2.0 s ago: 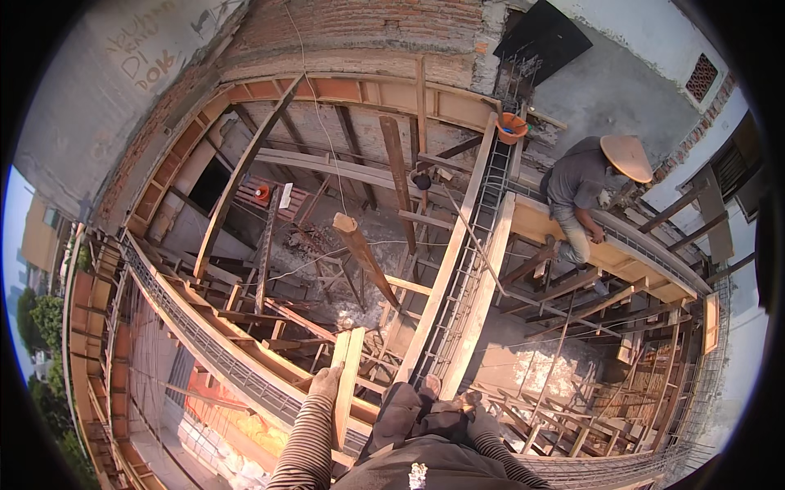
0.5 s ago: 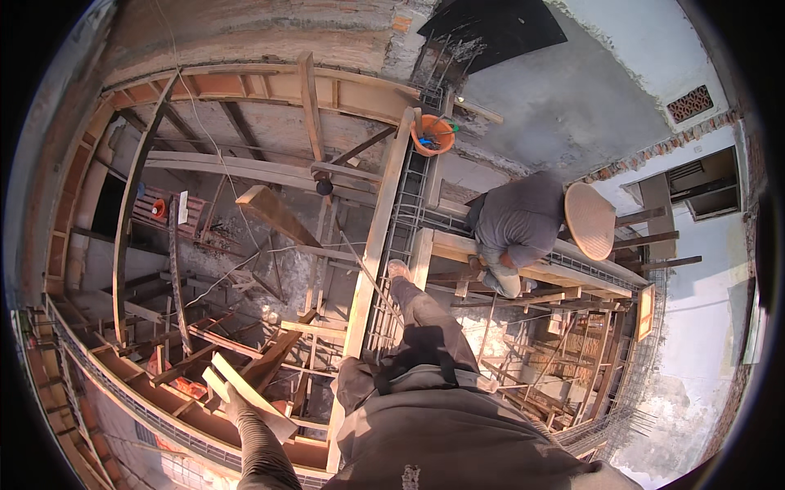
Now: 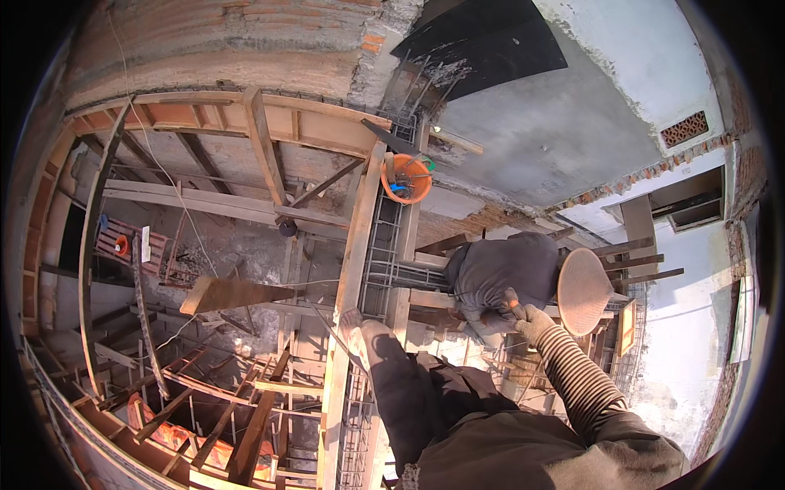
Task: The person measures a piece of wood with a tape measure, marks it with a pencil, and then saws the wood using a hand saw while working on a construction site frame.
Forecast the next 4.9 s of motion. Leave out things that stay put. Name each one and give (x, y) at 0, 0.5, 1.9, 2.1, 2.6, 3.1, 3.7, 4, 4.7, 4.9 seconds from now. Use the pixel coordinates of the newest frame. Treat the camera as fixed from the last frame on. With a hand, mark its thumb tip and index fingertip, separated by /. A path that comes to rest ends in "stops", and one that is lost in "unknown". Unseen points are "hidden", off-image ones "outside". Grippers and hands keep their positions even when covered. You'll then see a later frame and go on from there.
notched plywood piece: (241, 465) (245, 436) (355, 251) (355, 249) (355, 245) (360, 252) (375, 251) (385, 251) stops
claw hammer with orange and black handle: (513, 301) (499, 331) (398, 242) (394, 242) (391, 241) (399, 236) stops
blue and black tape measure: (399, 187) (399, 187) (399, 187) (399, 187) (399, 187) (399, 187) (403, 184) (424, 192) (396, 270) (395, 276)
left hand: (227, 463)/(216, 478) (278, 422)/(249, 424) (336, 248)/(332, 257) (335, 246)/(333, 253) (336, 242)/(338, 247) (343, 252)/(345, 255) (359, 255)/(361, 260) (374, 258)/(377, 264) (402, 277)/(395, 257) (399, 282)/(393, 264)
right hand: (515, 328)/(522, 319) (501, 346)/(511, 341) (396, 244)/(398, 237) (392, 246)/(392, 237) (390, 245)/(390, 236) (403, 222)/(407, 216) (405, 191)/(407, 176) (419, 195)/(430, 189) (394, 264)/(392, 266) (397, 273)/(395, 275)

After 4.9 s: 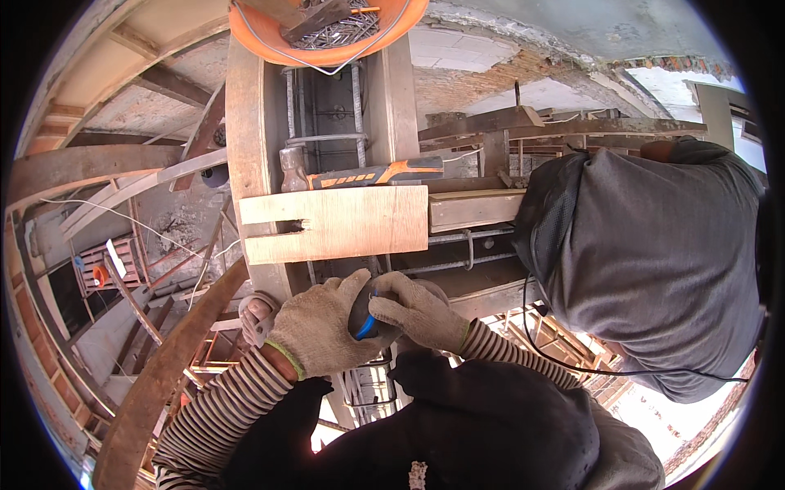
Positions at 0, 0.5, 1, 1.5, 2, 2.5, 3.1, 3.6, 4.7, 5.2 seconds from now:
blue and black tape measure: (370, 314) (275, 271) (229, 257) (223, 259) (224, 259) (226, 268) (229, 246) (220, 222) (216, 221) (225, 230)
left hand: (381, 350)/(359, 275) (288, 289)/(283, 249) (247, 252)/(230, 244) (244, 250)/(236, 249) (245, 253)/(237, 245) (247, 259)/(235, 252) (246, 235)/(238, 222) (240, 210)/(235, 207) (239, 208)/(234, 206) (245, 215)/(239, 211)
right hand: (372, 306)/(373, 294) (440, 242)/(438, 250) (429, 238)/(428, 247) (429, 233)/(425, 241) (431, 232)/(426, 238) (432, 235)/(426, 241) (448, 205)/(447, 214) (431, 192)/(435, 199) (427, 192)/(433, 206) (431, 191)/(440, 195)

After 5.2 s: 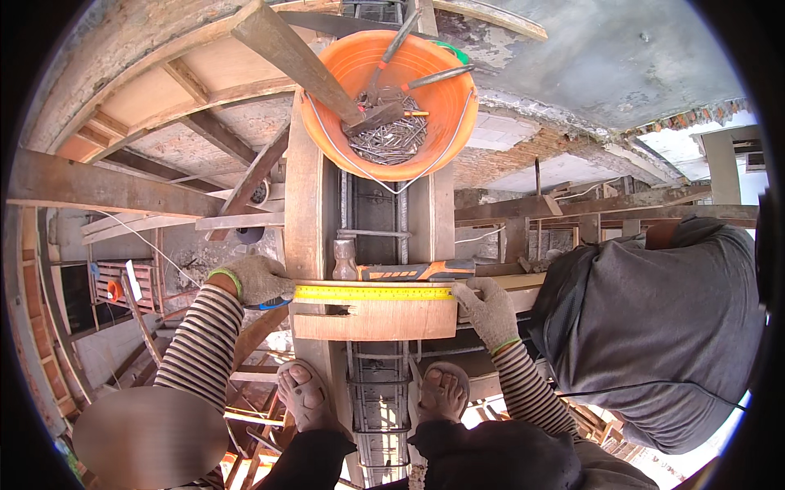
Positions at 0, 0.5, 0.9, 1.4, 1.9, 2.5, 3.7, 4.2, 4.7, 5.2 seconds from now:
blue and black tape measure: (270, 300) (277, 299) (293, 295) (304, 284) (309, 282) (284, 294) (272, 305) (272, 308) (277, 305) (269, 301)
orange carpenter pencil: (416, 114) hidden hidden hidden hidden (402, 67) (401, 272) (397, 273) (393, 279) (392, 287)
left hand: (290, 290)/(282, 283) (298, 290)/(287, 287) (310, 287)/(296, 284) (324, 280)/(311, 277) (330, 278)/(315, 275) (314, 278)/(297, 278) (294, 292)/(280, 290) (292, 293)/(281, 289) (296, 292)/(282, 291) (282, 292)/(276, 285)
right hand: (458, 285)/(465, 286) (414, 113)/(414, 111) (414, 124)/(422, 113) (423, 111)/(431, 97) (428, 102)/(432, 88) (431, 85)/(440, 75) (388, 287)/(401, 241) (375, 322)/(386, 265) (378, 274)/(376, 272) (377, 281)/(378, 277)

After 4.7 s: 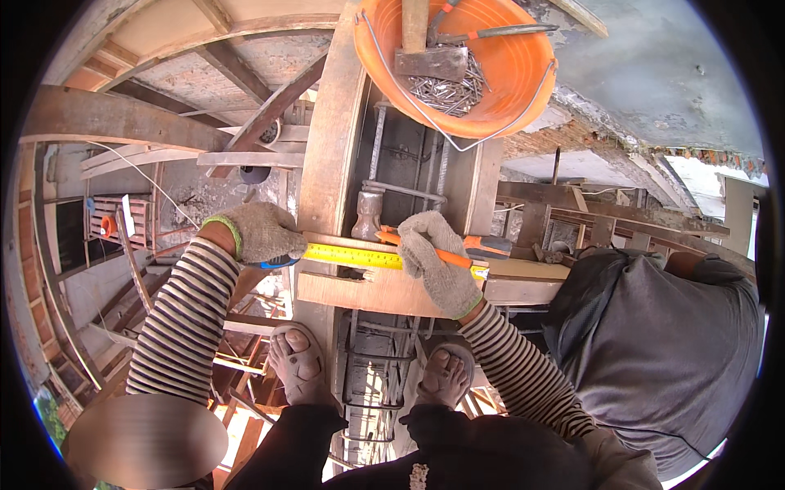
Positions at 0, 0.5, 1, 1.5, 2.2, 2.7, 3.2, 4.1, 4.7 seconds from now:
blue and black tape measure: (278, 258) (270, 255) (271, 258) (271, 256) (271, 258) (271, 267) (278, 279) (283, 287) (305, 305)
orange carpenter pencil: (424, 249) (425, 257) (425, 264) (424, 261) (424, 267) (421, 270) (430, 269) (513, 306) (562, 277)
left hand: (303, 246)/(286, 242) (287, 245)/(280, 235) (290, 248)/(279, 235) (291, 247)/(276, 234) (294, 244)/(279, 233) (296, 254)/(280, 246) (305, 274)/(287, 254) (303, 287)/(291, 270) (325, 317)/(317, 288)
right hand: (406, 240)/(403, 236) (404, 248)/(404, 242) (401, 256)/(403, 248) (399, 256)/(400, 253) (398, 258)/(398, 251) (397, 274)/(401, 251) (404, 270)/(417, 249) (500, 297)/(509, 291) (552, 259)/(553, 256)

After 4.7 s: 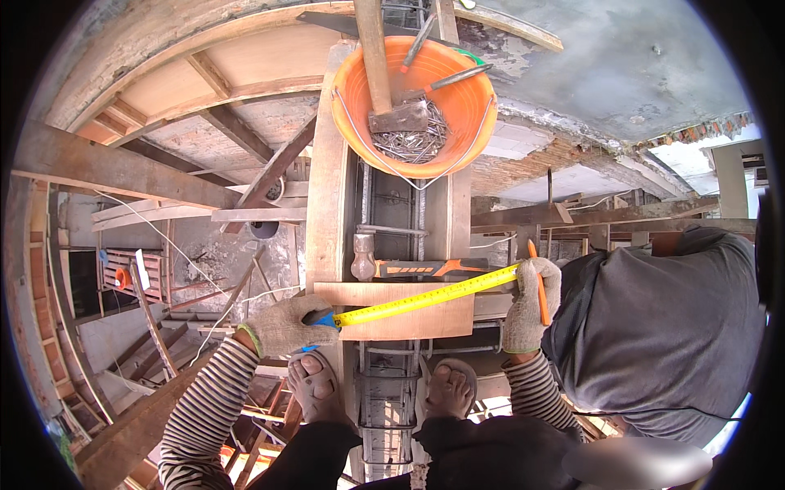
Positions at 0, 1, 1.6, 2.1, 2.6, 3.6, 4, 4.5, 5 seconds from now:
notched plywood piece: (392, 311) (392, 311) (394, 312) (389, 312) (384, 296) (384, 302) (390, 304) (397, 301) (390, 302)
blue and black tape measure: (318, 327) (347, 334) (351, 318) (337, 305) (280, 254) (404, 140) stops
orange carpenter pencil: (538, 283) (515, 273) (457, 308) (409, 317) (400, 296) (400, 299) (404, 301) (403, 304) (395, 294)
left hand: (335, 340)/(328, 318) (365, 371)/(360, 313) (366, 357)/(360, 290) (357, 325)/(343, 279) (292, 246)/(286, 219) (400, 199)/(384, 142) (345, 405)/(325, 369) (333, 375)/(312, 357) (182, 454)/(115, 366)
right hand: (526, 269)/(528, 266) (502, 263)/(502, 257) (417, 326)/(423, 300) (393, 342)/(398, 313) (397, 323)/(393, 290) (393, 330)/(396, 293) (386, 342)/(396, 296) (386, 345)/(394, 298) (389, 346)/(392, 292)

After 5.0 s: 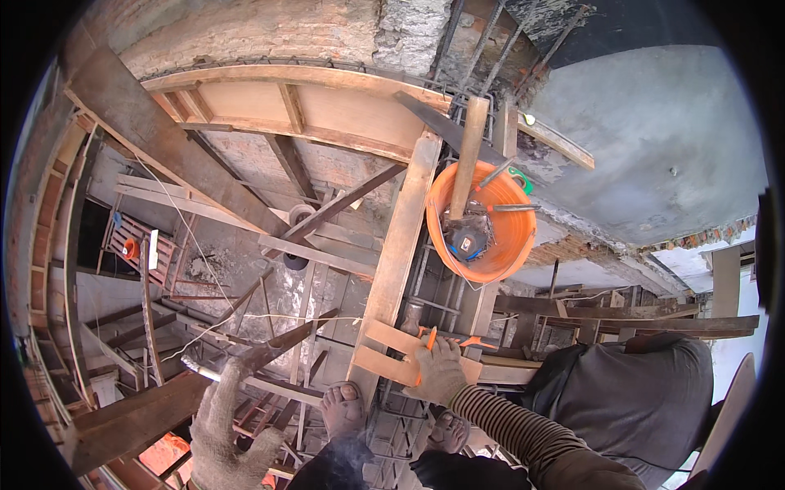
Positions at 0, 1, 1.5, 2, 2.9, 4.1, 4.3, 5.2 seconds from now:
notched plywood piece: (413, 358) (221, 431) hidden hidden hidden (51, 398) hidden hidden
orange carpenter pencil: (426, 353) (244, 430) hidden hidden hidden hidden hidden hidden
right hand: (411, 390)/(423, 351) outside/(234, 412) unknown

